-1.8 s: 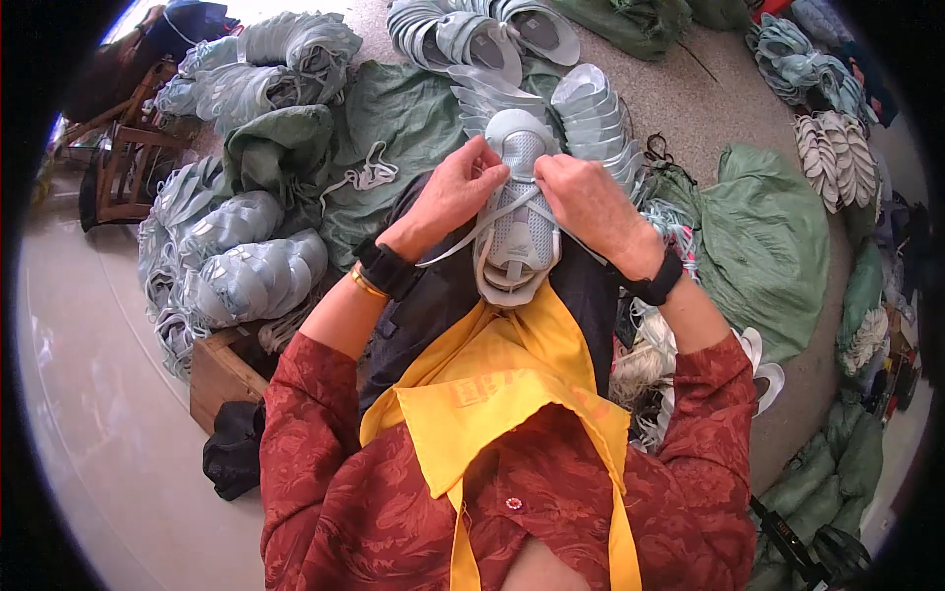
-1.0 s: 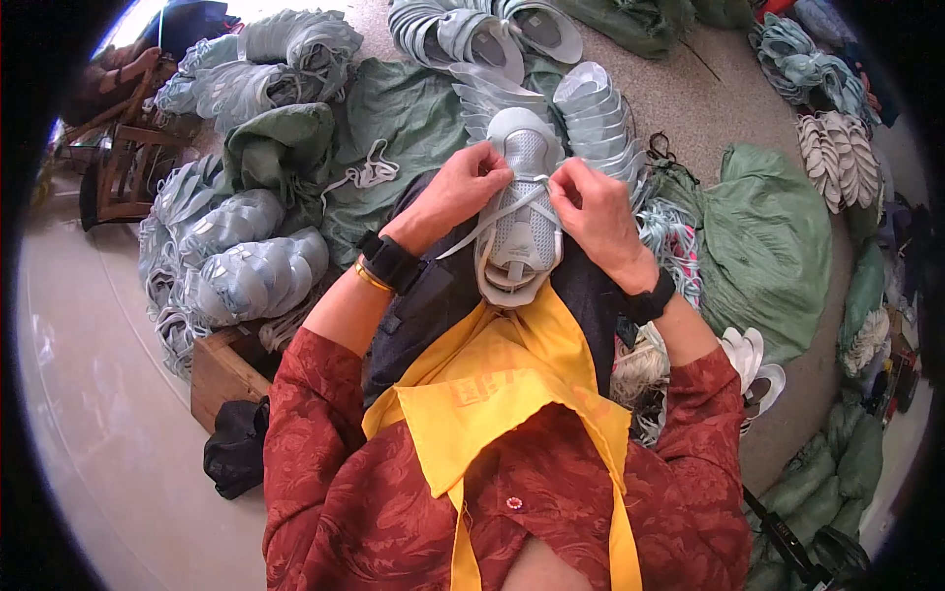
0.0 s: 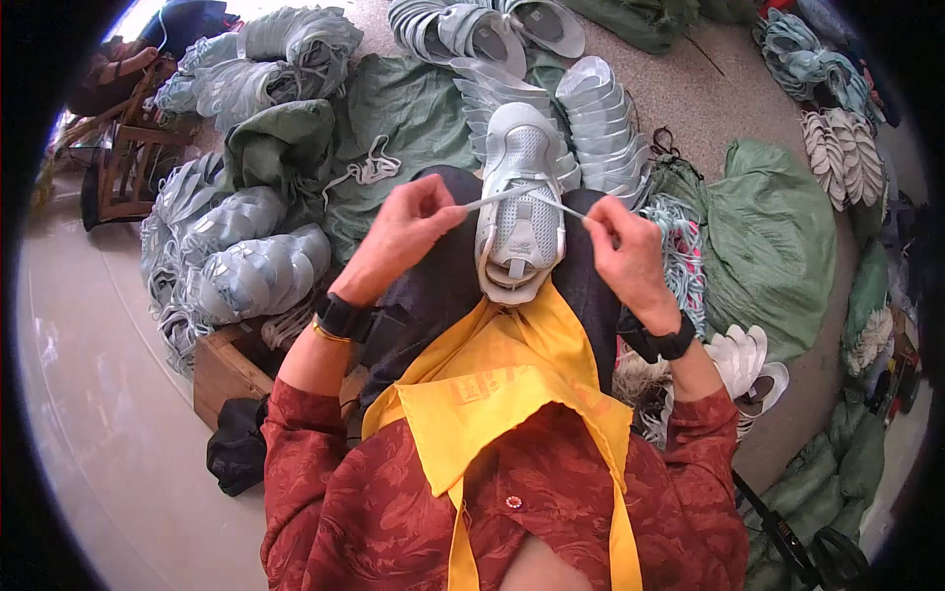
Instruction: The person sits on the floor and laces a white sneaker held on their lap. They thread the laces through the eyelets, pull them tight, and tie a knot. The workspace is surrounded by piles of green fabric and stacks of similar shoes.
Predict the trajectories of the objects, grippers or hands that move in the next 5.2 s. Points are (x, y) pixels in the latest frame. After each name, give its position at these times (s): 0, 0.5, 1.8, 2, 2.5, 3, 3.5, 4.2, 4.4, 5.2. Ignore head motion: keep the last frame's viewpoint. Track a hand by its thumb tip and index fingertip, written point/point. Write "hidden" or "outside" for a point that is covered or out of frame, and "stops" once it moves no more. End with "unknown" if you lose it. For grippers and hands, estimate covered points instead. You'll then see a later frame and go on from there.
left hand: (466, 208)/(447, 219) (471, 204)/(454, 214) (457, 208)/(447, 204) (417, 221)/(408, 215) (256, 233)/(250, 235) (154, 249)/(154, 252) (156, 246)/(153, 245) (428, 291)/(416, 294) (465, 242)/(455, 246) (483, 177)/(477, 179)
right hand: (589, 220)/(598, 222) (555, 200)/(562, 198) (608, 212)/(610, 206) (666, 234)/(665, 227) (749, 287)/(749, 281) (768, 300)/(767, 294) (742, 292)/(739, 300) (620, 257)/(611, 250) (587, 223)/(585, 204) (580, 193)/(577, 182)

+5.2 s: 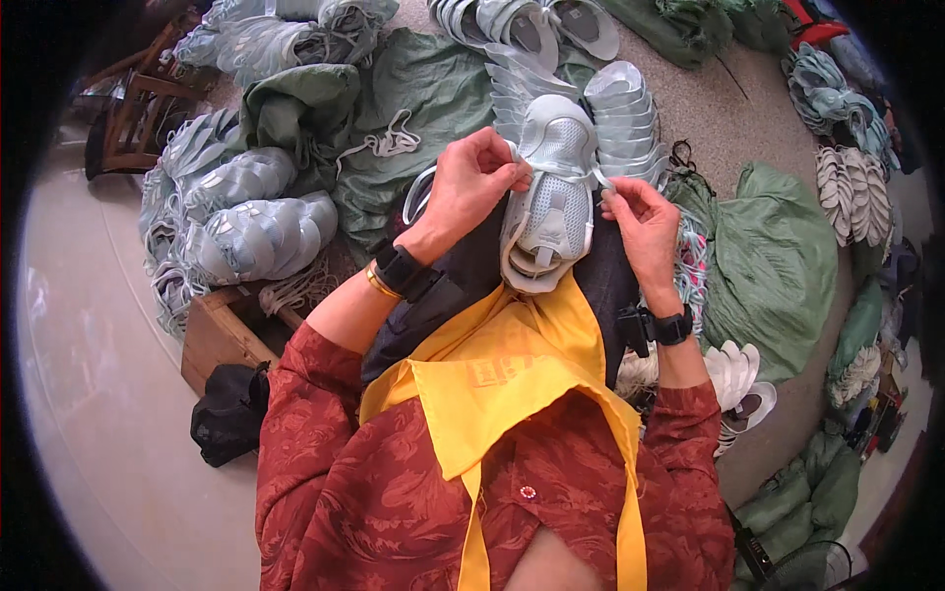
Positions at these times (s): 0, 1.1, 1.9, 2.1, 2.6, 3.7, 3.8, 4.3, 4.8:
pale blue-white shoelace: (555, 171) (552, 172) (549, 170) (553, 171) (557, 171) (469, 160) (469, 158) (582, 193) (576, 195)
left hand: (517, 163)/(511, 165) (509, 170)/(497, 171) (507, 171)/(497, 172) (518, 171)/(498, 170) (529, 180)/(518, 172) (526, 181)/(520, 168) (524, 180)/(519, 169) (543, 172)/(548, 159) (553, 166)/(546, 182)
right hand: (608, 193)/(606, 182) (619, 184)/(614, 180) (583, 181)/(590, 180) (584, 186)/(597, 183) (594, 192)/(596, 186) (544, 184)/(547, 180) (540, 179)/(543, 175) (640, 216)/(644, 224) (667, 198)/(661, 216)

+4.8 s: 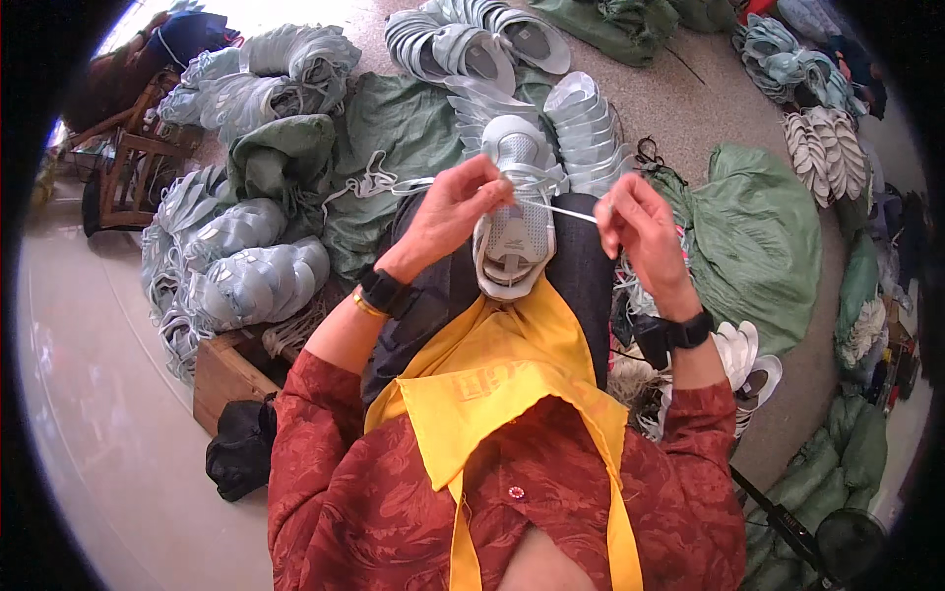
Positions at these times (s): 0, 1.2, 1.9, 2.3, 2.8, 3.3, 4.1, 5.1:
pale blue-white shoelace: (532, 202) (520, 199) (520, 200) (516, 198) (512, 199) (514, 200) (513, 197) (508, 194)
left hand: (506, 180)/(503, 196) (495, 189)/(488, 187) (500, 197)/(488, 192) (500, 212)/(484, 210) (398, 219)/(384, 217) (391, 240)/(377, 234) (285, 247)/(276, 246) (179, 245)/(172, 245)
right hand: (617, 188)/(615, 206) (558, 217)/(557, 215) (589, 228)/(592, 232) (537, 195)/(546, 188) (548, 197)/(548, 186) (568, 230)/(568, 214) (695, 243)/(692, 236) (732, 274)/(728, 270)

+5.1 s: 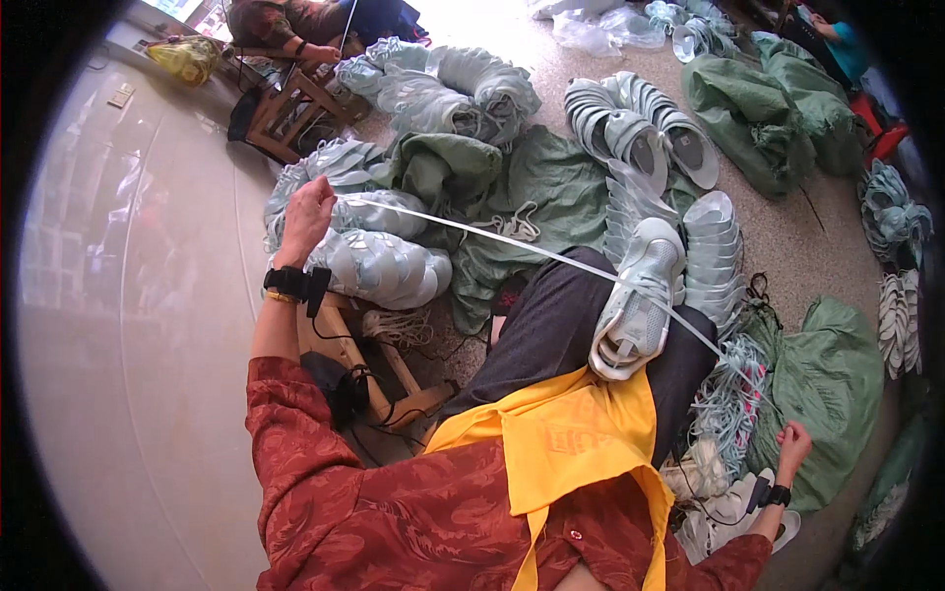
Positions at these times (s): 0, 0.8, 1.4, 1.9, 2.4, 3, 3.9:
left hand: (332, 196)/(325, 193) (556, 315)/(545, 315) (612, 280)/(608, 281) (616, 282)/(608, 282) (615, 286)/(608, 284) (614, 289)/(606, 285) (623, 304)/(614, 290)
right hand: (790, 423)/(788, 418) (709, 358)/(701, 350) (679, 310)/(676, 297) (680, 314)/(680, 301) (679, 313)/(680, 304) (667, 310)/(670, 307) (673, 318)/(678, 307)

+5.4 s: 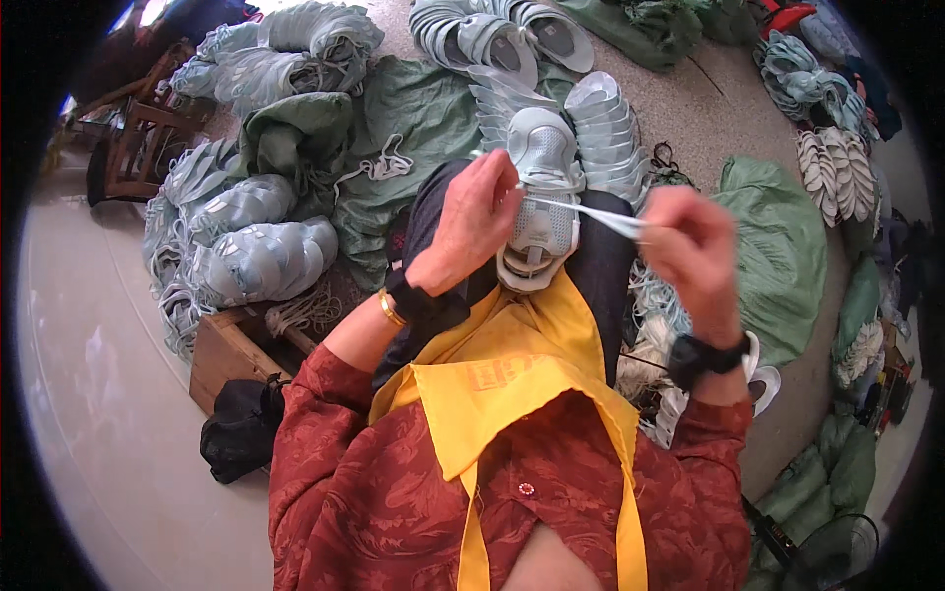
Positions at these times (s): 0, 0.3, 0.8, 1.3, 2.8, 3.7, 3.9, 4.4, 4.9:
pale blue-white shoelace: (552, 202) (598, 210) (537, 201) (542, 201) (537, 204) (530, 198) (531, 200) (538, 180) (535, 171)
left hand: (515, 189)/(510, 180) (568, 213)/(577, 205) (413, 195)/(403, 204) (521, 211)/(507, 196) (517, 212)/(501, 213) (480, 193)/(463, 198) (469, 200)/(456, 197) (501, 136)/(491, 136) (497, 129)/(486, 126)
right hand: (644, 228)/(649, 237) (674, 194)/(664, 200) (720, 264)/(718, 274) (633, 230)/(628, 218) (566, 201)/(571, 193) (558, 224)/(567, 223) (565, 225)/(567, 225) (538, 226)/(551, 223) (567, 203)/(562, 195)

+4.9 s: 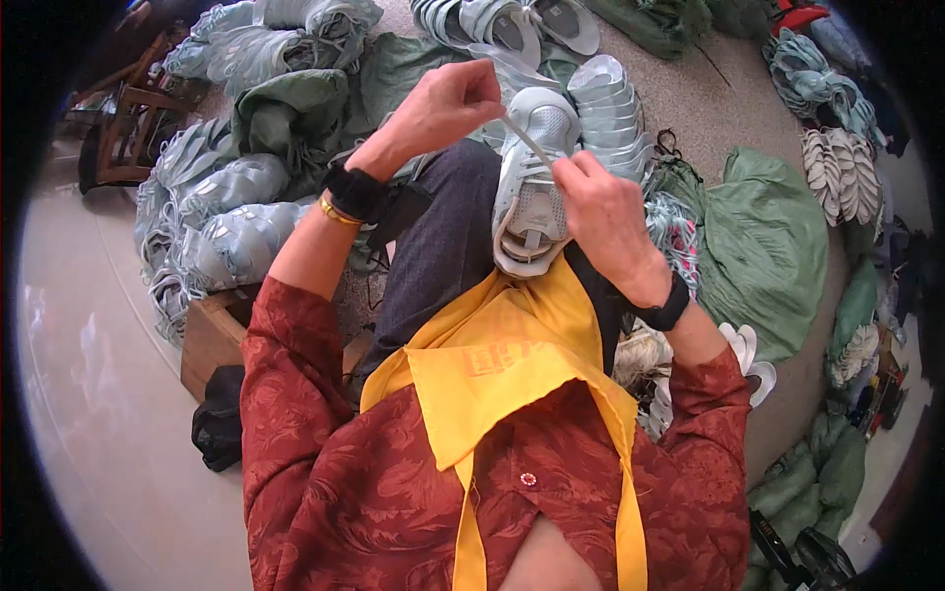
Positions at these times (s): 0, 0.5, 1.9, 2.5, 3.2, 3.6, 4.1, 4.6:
pale blue-white shoelace: (537, 154) (540, 179) (536, 164) (539, 183) (537, 164) (529, 162) (524, 158) (496, 154)
left hand: (498, 108)/(487, 105) (513, 166)/(509, 149) (549, 243)/(548, 233) (479, 157)/(466, 154) (503, 203)/(514, 187) (511, 206)/(505, 201) (523, 194)/(513, 191) (532, 192)/(527, 186)
right hand: (569, 188)/(565, 180) (601, 204)/(603, 202) (590, 259)/(595, 259) (676, 291)/(675, 288) (541, 227)/(547, 223) (555, 237)/(553, 221) (556, 236)/(556, 231) (553, 237)/(555, 231)

